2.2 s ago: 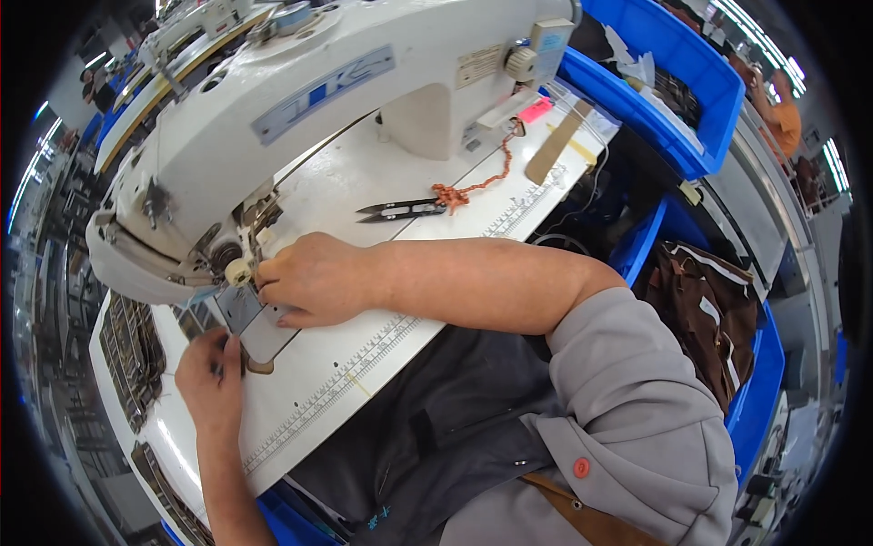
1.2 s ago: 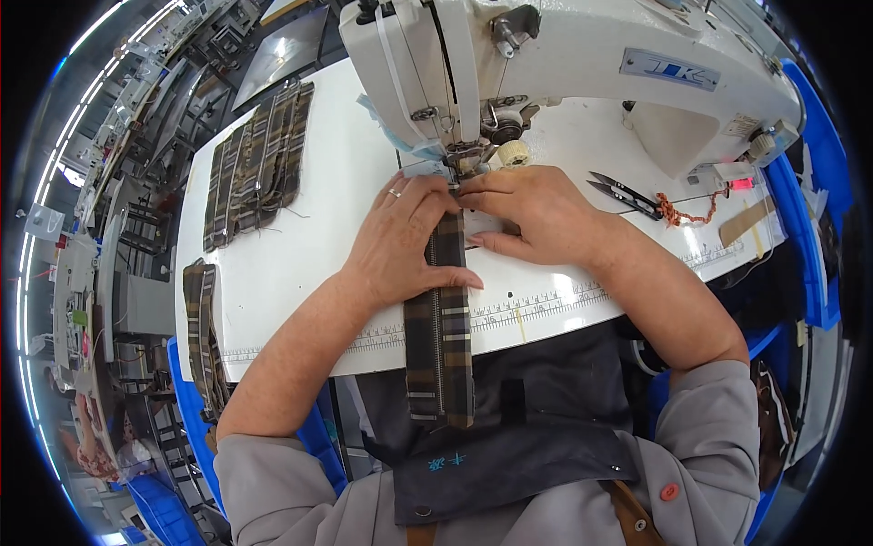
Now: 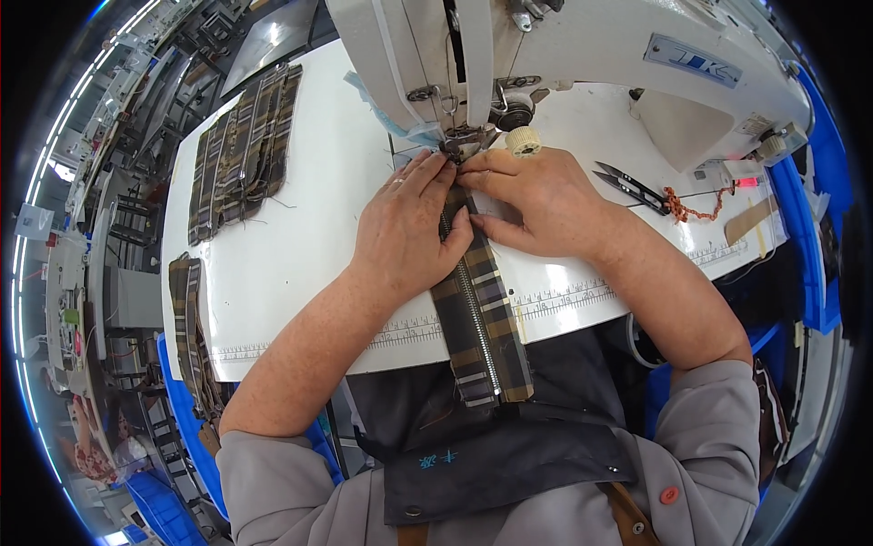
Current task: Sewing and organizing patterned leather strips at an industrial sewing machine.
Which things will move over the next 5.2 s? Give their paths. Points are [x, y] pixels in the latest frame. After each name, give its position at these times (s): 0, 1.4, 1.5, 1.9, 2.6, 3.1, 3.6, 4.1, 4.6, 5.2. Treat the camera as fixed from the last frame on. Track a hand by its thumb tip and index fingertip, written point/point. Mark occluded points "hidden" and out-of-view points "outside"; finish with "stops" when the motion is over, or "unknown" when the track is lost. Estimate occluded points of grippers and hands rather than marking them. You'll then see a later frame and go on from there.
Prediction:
plaid strip with zipper: [473, 293] [408, 140] [403, 129] [394, 106] [268, 119] [270, 128] stops
plaid strip with zipper: hidden hidden hidden hidden hidden [196, 318] [195, 284] [176, 286] [344, 286] [454, 293]
left hand: [455, 209]/[445, 166] [454, 209]/[445, 171] [454, 203]/[444, 167] [428, 166]/[433, 153] [268, 171]/[273, 163] [197, 292]/[176, 296] [196, 261]/[176, 274] [166, 256]/[158, 265] [325, 213]/[306, 142] [467, 252]/[450, 190]

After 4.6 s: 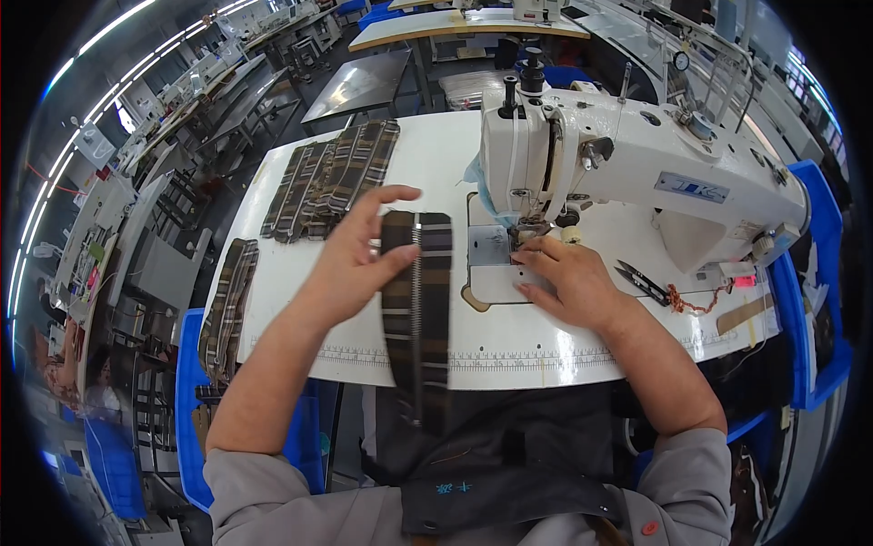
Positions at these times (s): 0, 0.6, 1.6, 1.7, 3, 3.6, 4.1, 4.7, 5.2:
plaid strip with zipper: [416, 311] [490, 342] [499, 342] [499, 340] [480, 210] [455, 196] [408, 255] [488, 352] [492, 346]
left hand: [419, 253]/[415, 197] [506, 313]/[503, 263] [510, 312]/[500, 252] [510, 313]/[501, 252] [499, 271]/[493, 235] [493, 256]/[486, 230] [373, 313]/[373, 285] [490, 325]/[484, 307] [500, 308]/[501, 253]

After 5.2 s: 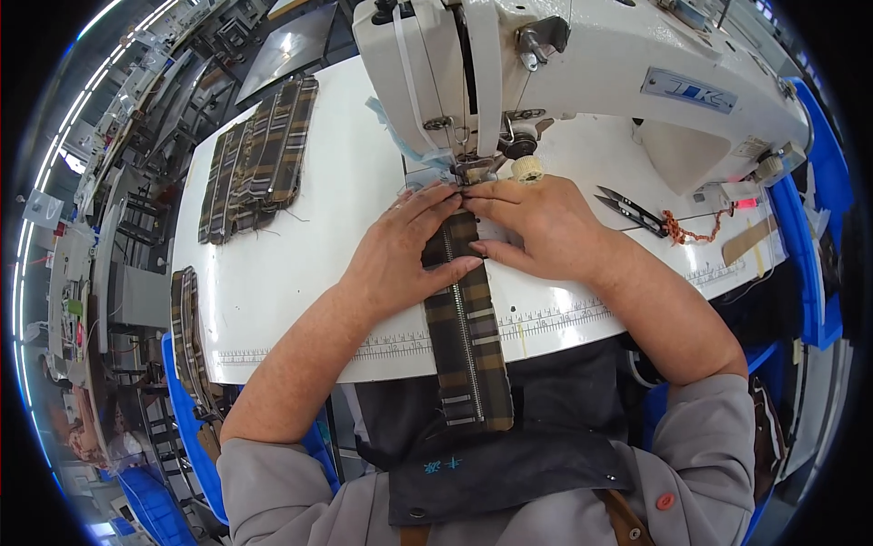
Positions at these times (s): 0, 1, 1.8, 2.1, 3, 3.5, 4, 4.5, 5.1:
plaid strip with zipper: [462, 314] [467, 306] [451, 248] [442, 200] [416, 131] [435, 119] [297, 131] [315, 127] hidden
stack of plaid zipper strips: [256, 161] [256, 161] [256, 161] [256, 161] [256, 161] [256, 161] [256, 161] [287, 148] [286, 153]
left hand: [465, 265]/[454, 200] [474, 256]/[449, 192] [469, 276]/[454, 192] [470, 272]/[455, 194] [458, 231]/[444, 173] [425, 195]/[428, 191] [292, 191]/[294, 190] [239, 180]/[212, 203] [230, 175]/[230, 182]
right hand: [484, 246]/[479, 208] [487, 243]/[480, 209] [485, 247]/[481, 207] [486, 245]/[481, 205] [491, 239]/[483, 204] [493, 235]/[482, 200] [495, 232]/[481, 198] [489, 239]/[464, 209] [269, 161]/[297, 120]

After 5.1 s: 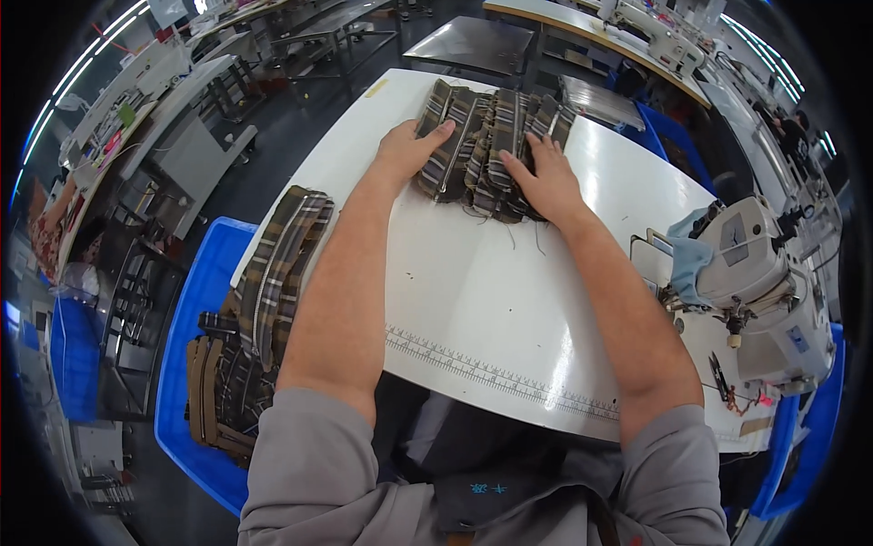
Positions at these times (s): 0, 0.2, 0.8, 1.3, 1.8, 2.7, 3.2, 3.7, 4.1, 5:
stack of plaid zipper strips: [491, 150] [485, 163] [526, 195] [569, 217] [552, 212] [595, 189] [612, 210] [654, 230] [675, 225] [580, 255]
left hand: [451, 130]/[425, 130] [482, 145]/[466, 144] [540, 208]/[535, 177] [573, 229]/[565, 195] [581, 235]/[567, 193] [591, 248]/[574, 189] [604, 300]/[614, 265] [638, 302]/[624, 216] [663, 312]/[648, 215] [638, 302]/[628, 245]
right hand: [503, 154]/[532, 136] [482, 178]/[504, 150] [554, 199]/[551, 173] [610, 188]/[579, 189] [584, 205]/[602, 172] [609, 199]/[611, 174] [610, 273]/[632, 229] [621, 285]/[635, 250] [641, 279]/[650, 234] [647, 257]/[638, 206]

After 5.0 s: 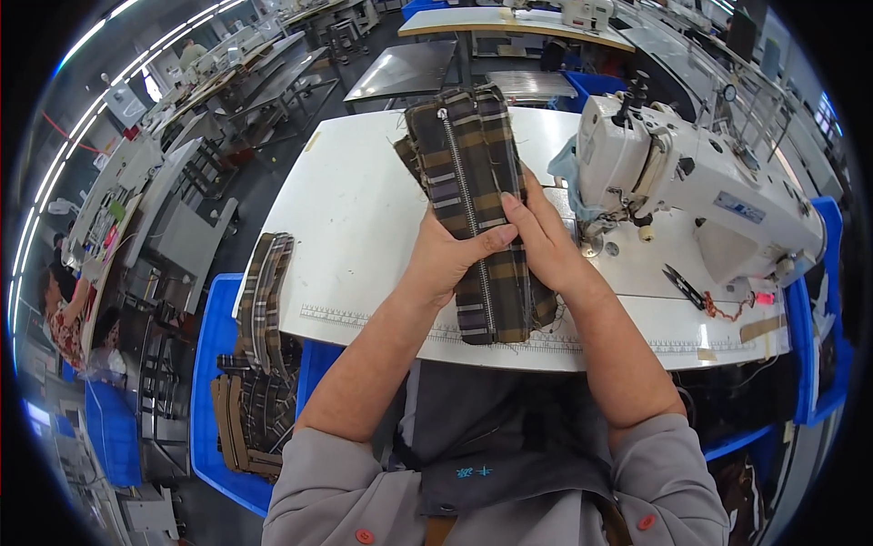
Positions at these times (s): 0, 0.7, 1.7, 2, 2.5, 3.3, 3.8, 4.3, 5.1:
stack of plaid zipper strips: [477, 218] [431, 182] [633, 420] [614, 407] [601, 400] [604, 407] stops
left hand: [511, 232]/[496, 191] [459, 212]/[432, 176] [671, 357]/[673, 348] [660, 341]/[662, 336] [634, 356]/[638, 352] [640, 365]/[648, 352] [638, 354]/[644, 350] [620, 354]/[635, 357] [617, 362]/[628, 360]
right hand: [505, 193]/[501, 158] [456, 274]/[457, 225] [594, 481]/[603, 454] [585, 469]/[592, 442] [583, 463]/[589, 439] [578, 468]/[582, 451] stops

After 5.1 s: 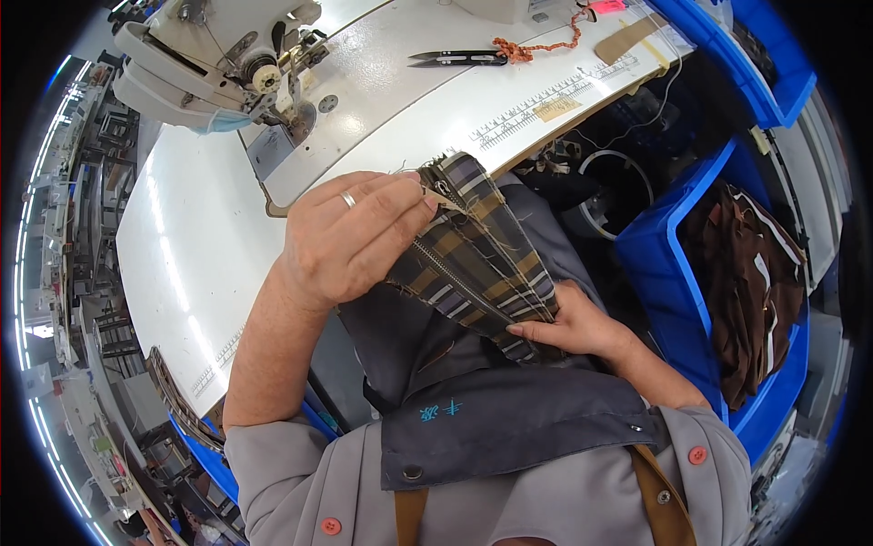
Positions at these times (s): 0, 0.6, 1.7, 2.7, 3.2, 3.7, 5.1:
stack of plaid zipper strips: [471, 259] [466, 260] [460, 263] [460, 262] [466, 260] [456, 264] [293, 314]
left hand: [415, 213]/[419, 204] [428, 207]/[433, 189] [422, 197]/[417, 193] [425, 184]/[414, 176] [433, 243]/[430, 233] [396, 201]/[402, 205] [256, 358]/[212, 314]
right hand: [513, 332]/[508, 308] [511, 333]/[505, 309] [511, 337]/[504, 310] [512, 338]/[506, 312] [512, 335]/[506, 310] [510, 336]/[504, 313] [395, 349]/[385, 323]

